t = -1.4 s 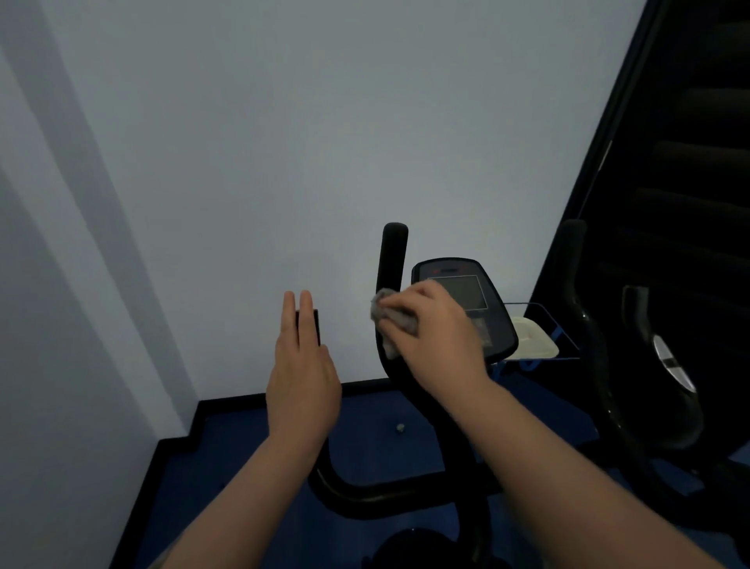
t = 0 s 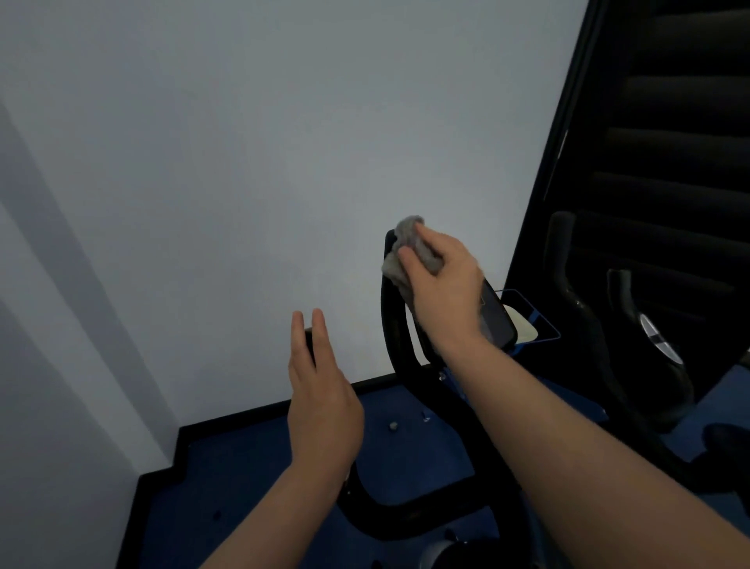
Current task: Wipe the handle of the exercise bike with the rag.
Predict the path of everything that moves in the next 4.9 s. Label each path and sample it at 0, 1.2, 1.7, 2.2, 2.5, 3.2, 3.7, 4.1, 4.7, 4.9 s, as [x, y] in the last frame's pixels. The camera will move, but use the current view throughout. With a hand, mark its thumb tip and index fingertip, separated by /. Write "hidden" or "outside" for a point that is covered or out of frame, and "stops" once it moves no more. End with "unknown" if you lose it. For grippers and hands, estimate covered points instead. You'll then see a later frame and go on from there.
gray rag: [409, 252] [421, 378] [486, 445] [499, 467] [494, 471] [538, 525] [502, 554] outside outside outside
left hand: [331, 371]/[315, 309] [327, 368]/[315, 309] [355, 450]/[338, 388] [401, 492]/[362, 438] [411, 507]/[383, 450] [438, 526]/[419, 459] [427, 527]/[417, 472] [428, 531]/[419, 475] [413, 559]/[417, 487] [415, 564]/[418, 488]
right hand: [405, 248]/[410, 228] [417, 394]/[401, 383] [474, 451]/[470, 436] [492, 470]/[476, 448] [483, 481]/[475, 450] [526, 527]/[530, 509] [494, 541]/[478, 514] outside outside/[447, 553] outside

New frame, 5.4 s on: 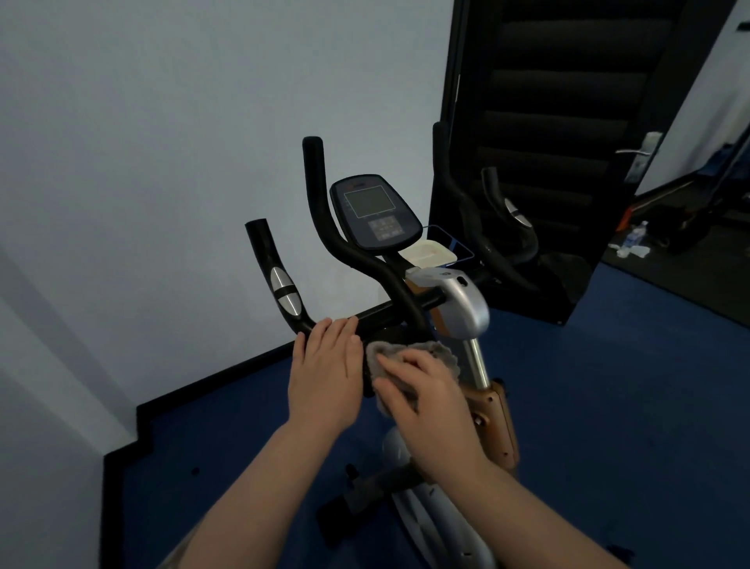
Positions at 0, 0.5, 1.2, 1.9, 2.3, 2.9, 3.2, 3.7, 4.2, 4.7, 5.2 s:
gray rag: [398, 361] [392, 350] [403, 343] [417, 333] [423, 348] [435, 341] [440, 355] [418, 340] [422, 348] [436, 263] [414, 286]
left hand: [347, 336]/[351, 310] [351, 336]/[352, 309] [369, 322]/[368, 304] [366, 325]/[365, 305] [366, 327]/[365, 305] [366, 325]/[365, 305] [367, 325]/[365, 306] [368, 326]/[367, 306] [369, 327]/[366, 306] [380, 307]/[370, 301] [373, 309]/[367, 301]
right hand: [378, 376]/[375, 349] [396, 371]/[390, 356] [406, 383]/[399, 344] [420, 351]/[415, 323] [424, 365]/[419, 332] [427, 343]/[427, 328] [429, 355]/[431, 339] [419, 350]/[410, 318] [424, 362]/[412, 321] [443, 263]/[433, 238] [425, 278]/[412, 274]

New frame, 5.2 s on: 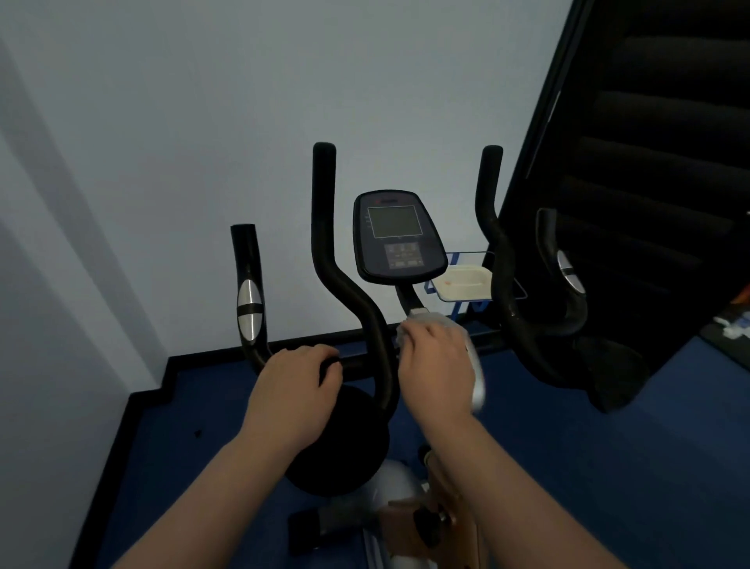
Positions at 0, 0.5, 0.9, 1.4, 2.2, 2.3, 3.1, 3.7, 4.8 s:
gray rag: [401, 337] [372, 354] [345, 371] [328, 379] [328, 378] [322, 381] [315, 409] outside outside
left hand: [336, 356]/[339, 341] [335, 357]/[339, 342] [302, 361]/[326, 340] [295, 373]/[326, 356] [295, 370]/[324, 349] [293, 375]/[322, 355] [288, 381]/[321, 364] outside/[101, 545] outside
right hand: [413, 331]/[404, 321] [404, 341]/[388, 329] [354, 352]/[337, 340] [343, 366]/[330, 354] [336, 363]/[324, 354] [328, 379]/[314, 362] [311, 432]/[306, 395] outside/[159, 528] outside/[54, 560]

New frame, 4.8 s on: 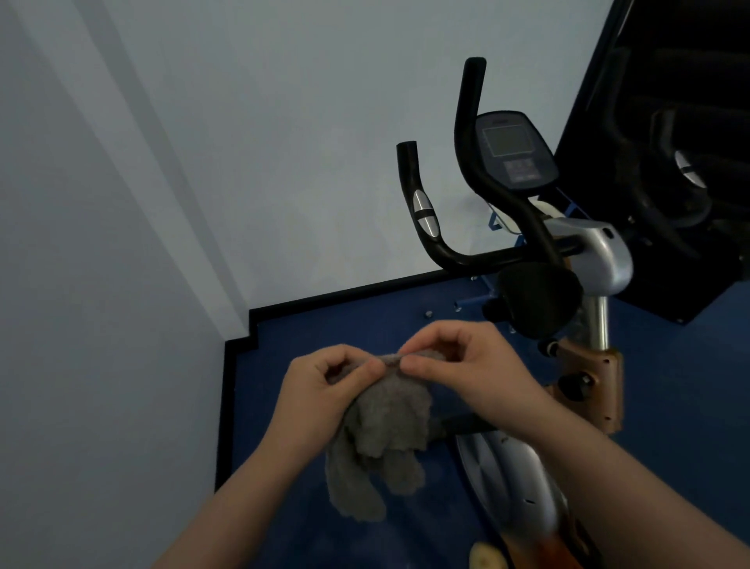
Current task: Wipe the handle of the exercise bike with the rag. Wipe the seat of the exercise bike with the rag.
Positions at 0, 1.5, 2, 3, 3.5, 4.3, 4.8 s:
gray rag: [382, 422] [410, 476] outside outside hidden hidden outside
left hand: [383, 365]/[386, 370] [383, 447]/[389, 447] outside outside unknown
right hand: [399, 362]/[401, 355] [430, 480]/[443, 485] outside outside unknown

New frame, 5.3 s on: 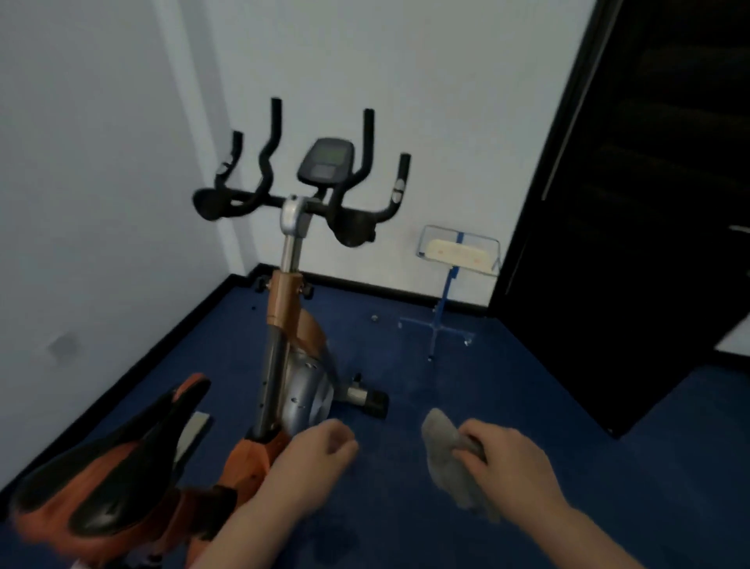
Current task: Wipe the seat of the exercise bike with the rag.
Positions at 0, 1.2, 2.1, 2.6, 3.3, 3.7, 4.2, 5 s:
gray rag: [451, 462] [367, 190] [351, 226] stops
left hand: [357, 441]/[358, 440] [326, 208]/[330, 198] [333, 214]/[337, 204] stops
right hand: [453, 446]/[462, 454] [356, 192]/[361, 189] [352, 207]/[350, 202] [354, 210]/[352, 206] [360, 225]/[360, 223] [365, 196]/[364, 197] [366, 194]/[368, 197] [353, 218]/[350, 212]

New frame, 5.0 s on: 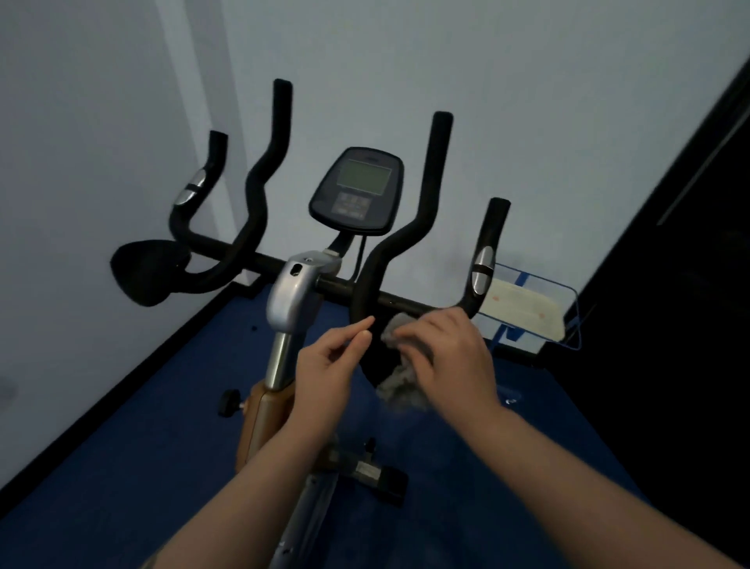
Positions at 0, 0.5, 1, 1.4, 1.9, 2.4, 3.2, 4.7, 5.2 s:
gray rag: [401, 366] [396, 349] [398, 367] [399, 326] [391, 337] [403, 340] [411, 356] [409, 351] [393, 350]
left hand: [365, 334]/[371, 318] [355, 347]/[366, 331] [368, 353]/[373, 332] [365, 350]/[368, 347] [373, 322]/[380, 312] [373, 330]/[379, 315] [373, 332]/[380, 316] [369, 354]/[372, 344] [369, 354]/[374, 347]
right hand: [403, 345]/[400, 334] [386, 324]/[379, 317] [389, 352]/[371, 354] [374, 301]/[365, 302] [391, 306]/[387, 307] [414, 301]/[412, 308] [421, 323]/[430, 322] [395, 311]/[400, 319] [366, 321]/[363, 325]

